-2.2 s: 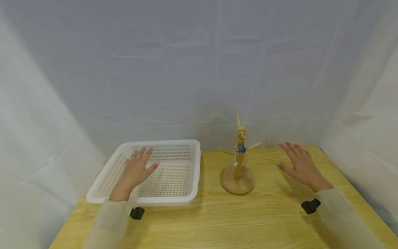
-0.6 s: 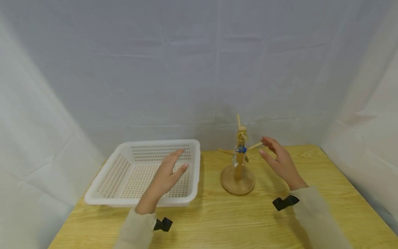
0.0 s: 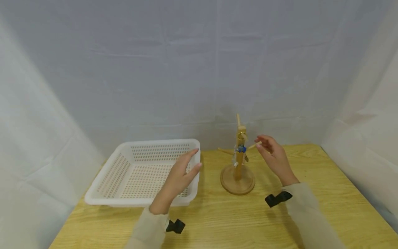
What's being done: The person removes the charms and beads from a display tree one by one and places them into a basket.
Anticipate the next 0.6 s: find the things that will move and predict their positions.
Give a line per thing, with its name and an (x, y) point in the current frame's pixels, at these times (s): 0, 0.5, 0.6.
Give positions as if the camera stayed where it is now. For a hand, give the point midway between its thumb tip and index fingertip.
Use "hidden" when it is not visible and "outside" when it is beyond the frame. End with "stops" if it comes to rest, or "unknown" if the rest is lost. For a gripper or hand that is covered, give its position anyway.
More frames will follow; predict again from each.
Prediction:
left hand: (195, 154) (209, 155) (212, 155)

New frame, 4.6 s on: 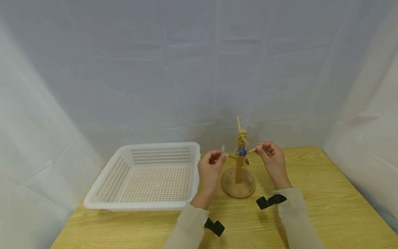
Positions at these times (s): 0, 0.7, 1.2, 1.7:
white charm keyring: (224, 151) (211, 148) (200, 149) (181, 152)
left hand: (219, 152) (206, 149) (194, 149) (175, 150)

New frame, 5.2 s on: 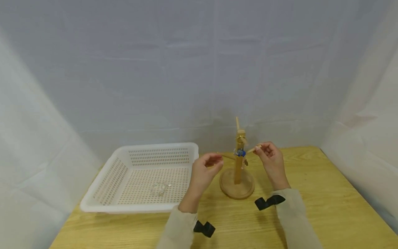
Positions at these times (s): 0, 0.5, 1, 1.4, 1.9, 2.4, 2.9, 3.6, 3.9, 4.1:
blue charm keyring: (241, 152) (241, 152) (241, 152) (241, 152) (242, 152) (243, 152) (243, 151) (241, 147) (240, 144) (239, 143)
left hand: (217, 158) (227, 155) (233, 153) (233, 153) (233, 152) (234, 152) (233, 151) (231, 148) (230, 145) (228, 144)

